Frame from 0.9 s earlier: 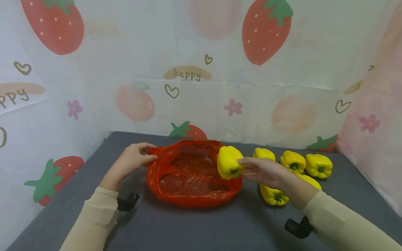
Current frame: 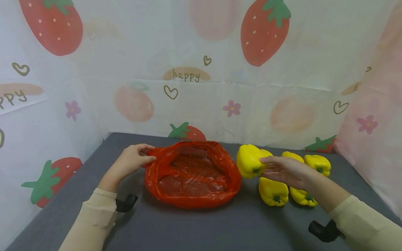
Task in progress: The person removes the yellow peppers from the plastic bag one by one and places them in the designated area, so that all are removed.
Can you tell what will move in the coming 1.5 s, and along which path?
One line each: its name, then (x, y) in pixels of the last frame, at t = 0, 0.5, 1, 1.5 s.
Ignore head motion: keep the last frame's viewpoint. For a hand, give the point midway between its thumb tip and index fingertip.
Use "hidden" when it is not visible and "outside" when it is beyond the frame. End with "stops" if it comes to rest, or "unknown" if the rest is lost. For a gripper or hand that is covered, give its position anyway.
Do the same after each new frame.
yellow bell pepper: (251, 161) (268, 159) (286, 158) (304, 158)
right hand: (253, 157) (270, 157) (290, 154) (305, 158)

